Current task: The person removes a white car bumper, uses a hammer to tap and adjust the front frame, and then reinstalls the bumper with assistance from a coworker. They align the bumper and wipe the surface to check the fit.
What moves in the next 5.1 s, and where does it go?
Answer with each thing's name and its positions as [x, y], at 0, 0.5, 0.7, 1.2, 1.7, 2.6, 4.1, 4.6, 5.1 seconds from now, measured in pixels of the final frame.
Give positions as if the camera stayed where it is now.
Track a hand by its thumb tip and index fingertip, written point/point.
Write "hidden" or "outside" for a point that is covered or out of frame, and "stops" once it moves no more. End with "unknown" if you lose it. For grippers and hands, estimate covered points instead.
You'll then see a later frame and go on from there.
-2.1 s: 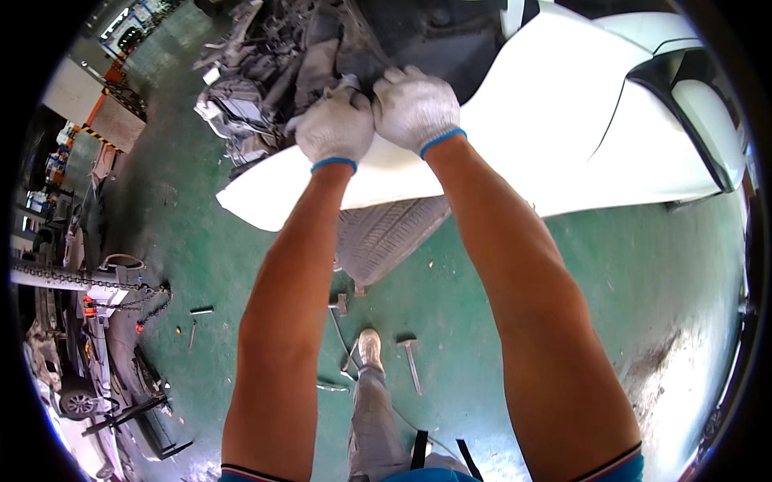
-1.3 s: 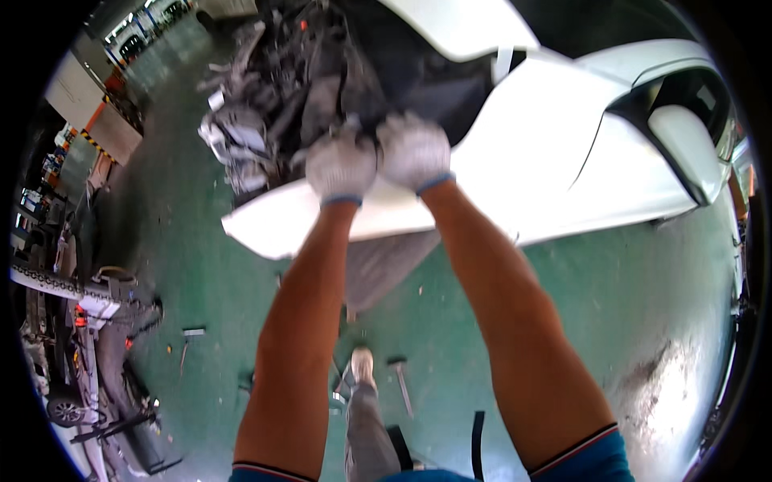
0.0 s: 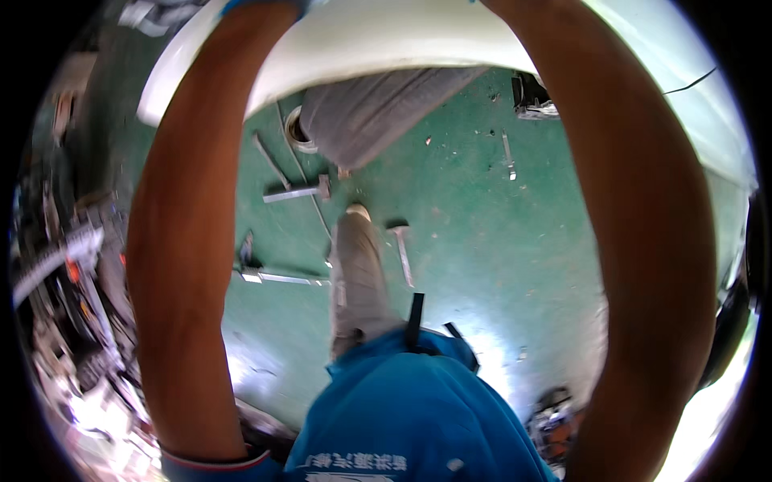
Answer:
left hand: outside [352, 69]/[340, 74] outside/[316, 3] outside [252, 40]/[251, 32] [231, 81]/[237, 79] [222, 68]/[227, 66] [249, 39]/[240, 57] [237, 61]/[219, 81]
right hand: outside [395, 56]/[401, 49] outside [381, 22]/[384, 14] outside outside [500, 373]/[497, 373] [468, 341]/[469, 338] [551, 265]/[544, 258]

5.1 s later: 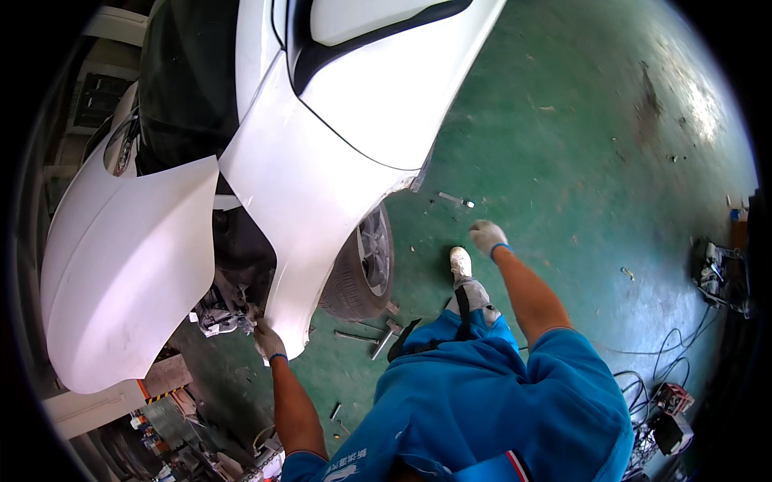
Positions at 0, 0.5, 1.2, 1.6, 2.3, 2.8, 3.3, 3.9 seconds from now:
left hand: [258, 317]/[260, 324] [277, 319]/[259, 326] [282, 317]/[263, 326] [280, 315]/[261, 323] [282, 324]/[256, 327] [447, 418]/[450, 422] [364, 398]/[365, 394] [285, 353]/[271, 339]
right hand: [472, 233]/[471, 230] [358, 224]/[356, 190] [360, 235]/[374, 212] [482, 258]/[483, 258] [478, 265]/[480, 264] [490, 290]/[490, 290] [413, 313]/[415, 310] [360, 331]/[361, 331]

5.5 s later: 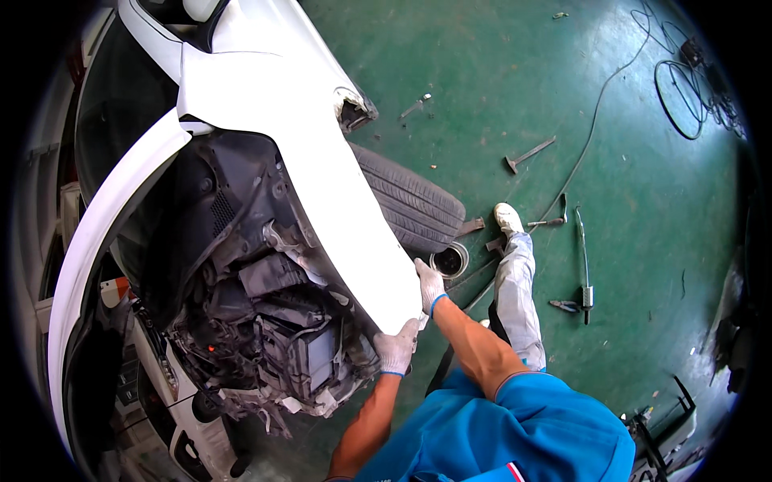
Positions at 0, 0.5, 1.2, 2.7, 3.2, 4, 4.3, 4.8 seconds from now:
left hand: [416, 321]/[410, 320] [421, 325]/[412, 321] [423, 320]/[413, 313] [459, 408]/[452, 406] [430, 424]/[426, 419] [382, 447]/[384, 447] [361, 454]/[361, 454] [358, 440]/[359, 439]
right hand: [417, 259]/[403, 269] [426, 266]/[411, 272] [425, 259]/[409, 260] [590, 330]/[592, 327] [447, 302]/[451, 299] [346, 384]/[349, 371] [197, 472]/[185, 463] [253, 479]/[244, 474]

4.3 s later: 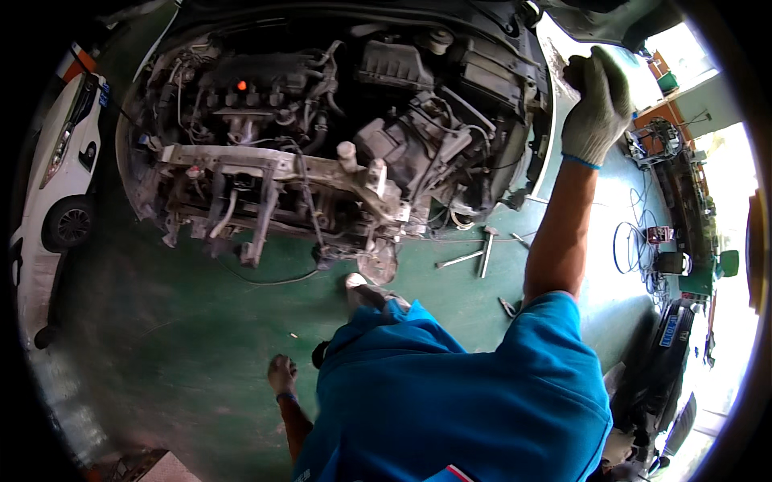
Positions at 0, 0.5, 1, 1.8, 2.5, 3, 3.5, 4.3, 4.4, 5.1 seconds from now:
slim body hammer with tapered head: [538, 199] [538, 199] [538, 199] [538, 199] [538, 199] [533, 205] [530, 220] [523, 253] [529, 260] [557, 281]
heavy block-head hammer with steel handle: [486, 251] [486, 251] [486, 251] [486, 251] [486, 251] [486, 251] [488, 250] [530, 262] [533, 268] [506, 212]
left hand: [288, 355]/[286, 356] [266, 343]/[266, 343] [260, 305]/[259, 306] [505, 223]/[497, 206] unknown
right hand: [601, 70]/[599, 54] [520, 151]/[527, 130] [384, 415]/[380, 415] [532, 296]/[528, 297] [528, 224]/[529, 219] [521, 200]/[522, 197] [489, 251]/[488, 249] [522, 263]/[523, 261] [525, 271]/[526, 270] [543, 280]/[538, 278]

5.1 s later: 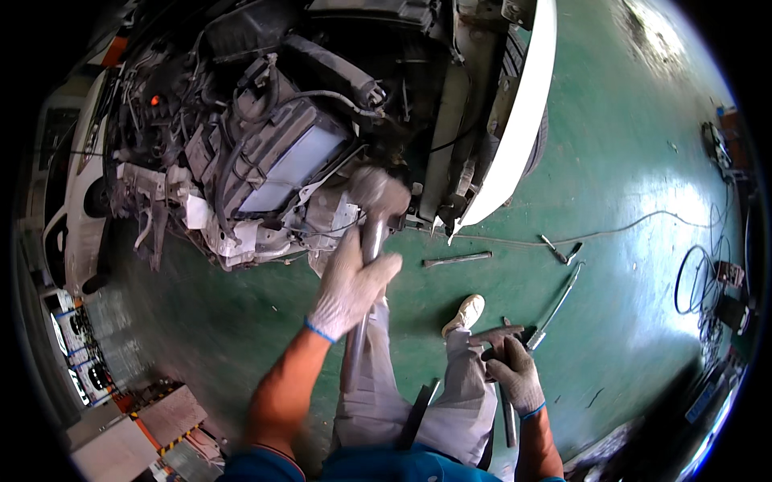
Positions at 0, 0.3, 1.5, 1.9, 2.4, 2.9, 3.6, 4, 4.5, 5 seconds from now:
slim body hammer with tapered head: [504, 376] [448, 353] [381, 224] [390, 225] [379, 235] [386, 262] [387, 226] [389, 227] [390, 239] [367, 229]
heavy block-head hammer with steel handle: [368, 259] [407, 212] [403, 188] [408, 186] [415, 187] [415, 188] [416, 186] [416, 187] [419, 185] hidden
left hand: [400, 261]/[388, 250] [435, 225]/[423, 216] [434, 197]/[419, 194] [430, 197]/[424, 192] [430, 199]/[428, 191] [430, 198]/[428, 192] [429, 197]/[427, 190] [429, 197]/[430, 189] [429, 194]/[427, 192] [421, 193]/[420, 189]
right hand: [491, 360]/[488, 351] [445, 364]/[445, 362] [450, 288]/[463, 282] [449, 297]/[461, 287] [426, 303]/[438, 294] [431, 319]/[439, 311] [440, 301]/[452, 292] [442, 302]/[454, 290] [437, 308]/[450, 302] [430, 305]/[446, 291]

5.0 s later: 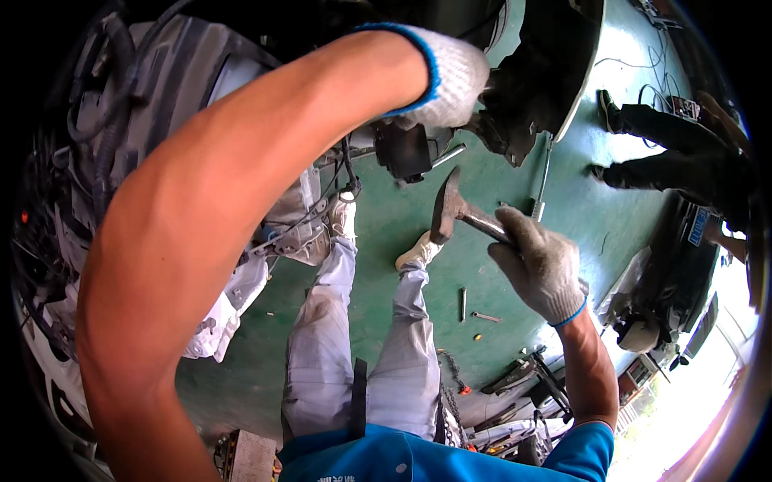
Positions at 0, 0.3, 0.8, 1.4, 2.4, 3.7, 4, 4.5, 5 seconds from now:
slim body hammer with tapered head: [491, 225] [500, 201] [490, 197] [462, 243] [504, 187] [489, 210] [522, 197] [463, 243] [483, 194]
left hand: [432, 110]/[421, 105] [447, 106]/[436, 102] [441, 108]/[441, 102] [439, 111]/[441, 105] [440, 105]/[431, 101] [421, 113]/[415, 104] [412, 111]/[411, 98] stops
right hand: [496, 251]/[507, 226] [512, 227]/[526, 213] [502, 242]/[515, 229] [476, 274]/[491, 258] [516, 228]/[529, 210] [501, 249]/[516, 242] [514, 247]/[526, 238] [484, 264]/[500, 252] [495, 226]/[507, 226]

